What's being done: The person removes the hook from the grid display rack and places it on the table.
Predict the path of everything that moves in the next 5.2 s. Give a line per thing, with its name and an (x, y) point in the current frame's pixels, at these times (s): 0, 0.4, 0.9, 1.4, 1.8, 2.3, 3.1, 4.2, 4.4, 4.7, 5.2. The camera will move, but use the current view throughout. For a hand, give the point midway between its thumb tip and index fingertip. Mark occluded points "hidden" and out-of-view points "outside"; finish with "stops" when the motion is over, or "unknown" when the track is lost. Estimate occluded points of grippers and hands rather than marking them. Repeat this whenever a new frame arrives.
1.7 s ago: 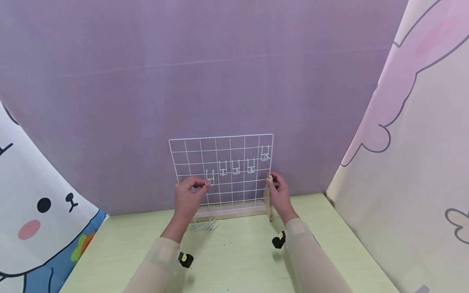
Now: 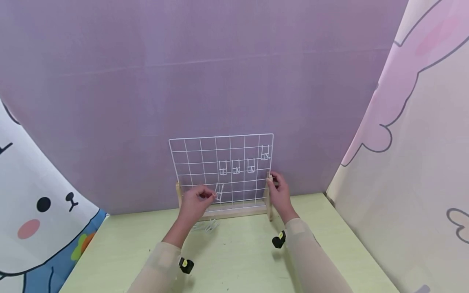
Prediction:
white wire hook: (219, 193) (221, 195) (222, 197) (224, 201) (226, 202) (226, 204) (227, 209) (228, 214) (228, 215) stops
left hand: (214, 196) (215, 198) (216, 199) (218, 203) (219, 204) (220, 206) (221, 209) (222, 213) stops

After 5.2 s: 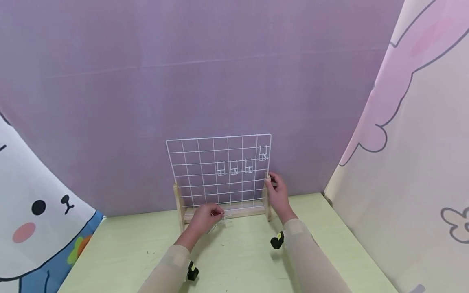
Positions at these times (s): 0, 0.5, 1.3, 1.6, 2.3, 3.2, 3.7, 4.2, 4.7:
left hand: (222, 216) (222, 218) (223, 219) (223, 219) (223, 217) (221, 216) (219, 212) (218, 203) (218, 185)

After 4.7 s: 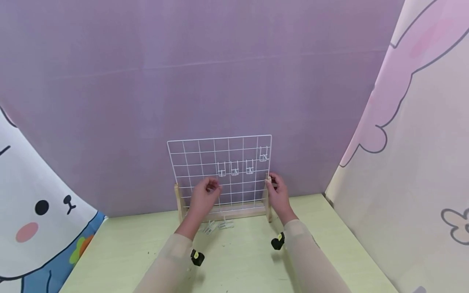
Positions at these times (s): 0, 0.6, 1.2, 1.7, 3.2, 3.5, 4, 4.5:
white wire hook: (222, 171) (222, 171) (222, 171) (222, 170) (219, 168) (220, 168) (220, 173) (222, 181)
left hand: (219, 185) (221, 177) (222, 176) (223, 176) (218, 173) (218, 174) (218, 180) (219, 187)

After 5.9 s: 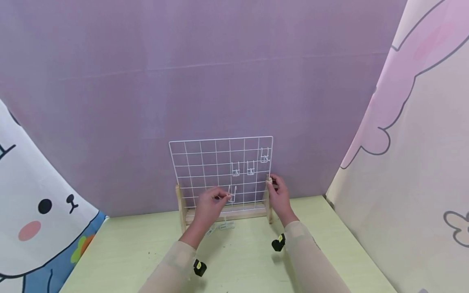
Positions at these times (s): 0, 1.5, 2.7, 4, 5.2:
white wire hook: (232, 195) (239, 207) (241, 215) (240, 221) (240, 224)
left hand: (229, 198) (236, 209) (238, 215) (239, 217) (239, 220)

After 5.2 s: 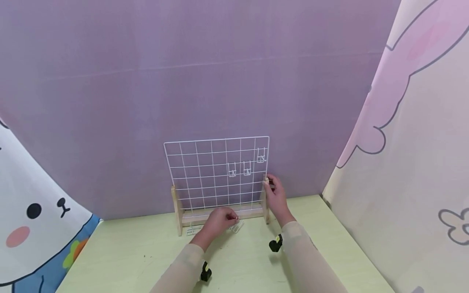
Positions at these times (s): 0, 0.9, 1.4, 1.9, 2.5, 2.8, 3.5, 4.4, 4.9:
left hand: (236, 221) (237, 223) (237, 221) (235, 216) (234, 205) (232, 194) (233, 180) (234, 176) (235, 176)

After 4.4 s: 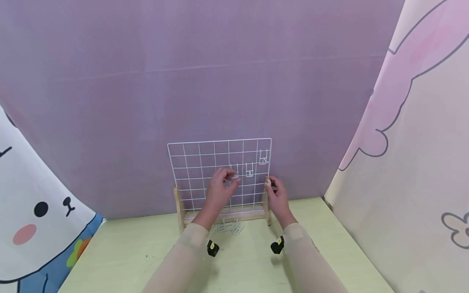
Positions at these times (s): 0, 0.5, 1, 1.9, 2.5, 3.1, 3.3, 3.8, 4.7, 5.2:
white wire hook: (234, 172) (234, 172) (234, 172) (234, 171) (234, 169) (234, 169) (234, 171) (236, 178) (240, 187) (244, 195)
left hand: (236, 177) (237, 178) (237, 177) (235, 174) (234, 172) (234, 171) (233, 174) (235, 180) (239, 188) (243, 195)

